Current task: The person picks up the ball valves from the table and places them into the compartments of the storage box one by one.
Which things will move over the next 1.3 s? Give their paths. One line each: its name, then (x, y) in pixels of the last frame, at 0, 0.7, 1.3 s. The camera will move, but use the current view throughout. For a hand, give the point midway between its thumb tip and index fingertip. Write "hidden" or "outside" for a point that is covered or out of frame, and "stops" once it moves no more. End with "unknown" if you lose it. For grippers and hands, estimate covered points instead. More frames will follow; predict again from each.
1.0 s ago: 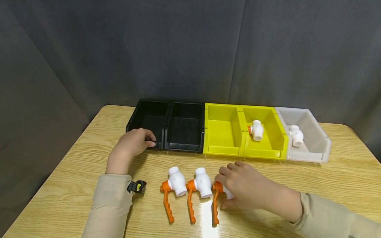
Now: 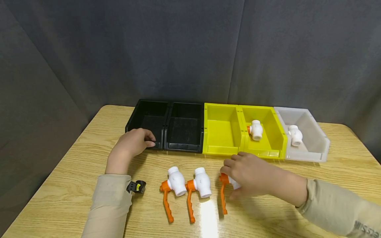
white ball valve with orange handle: (229, 182) (231, 163) hidden
right hand: (225, 181) (226, 163) unknown

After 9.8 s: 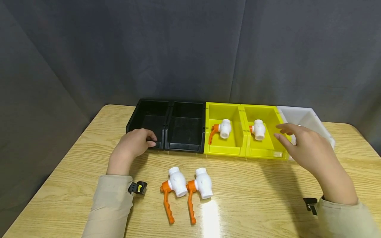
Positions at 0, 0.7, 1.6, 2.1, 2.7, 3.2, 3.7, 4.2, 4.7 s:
right hand: (271, 131) (280, 133) (292, 144) (293, 149) stops

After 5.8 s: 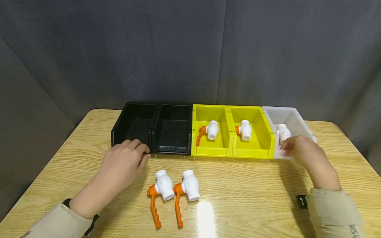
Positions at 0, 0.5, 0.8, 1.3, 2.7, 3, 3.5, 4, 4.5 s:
left hand: (151, 152) (160, 163) (165, 170) (172, 182) (175, 184) (175, 184) (175, 185) (174, 186) (173, 182)

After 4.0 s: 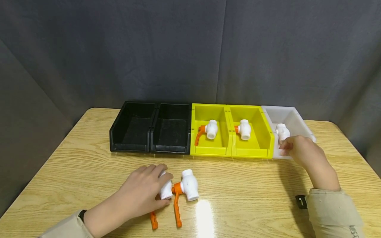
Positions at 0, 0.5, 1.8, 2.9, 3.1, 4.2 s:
white ball valve with orange handle: (159, 190) (158, 186) (168, 156) (175, 128) (175, 127) hidden
left hand: (173, 186) (172, 182) (181, 153) (186, 128) (186, 127) unknown

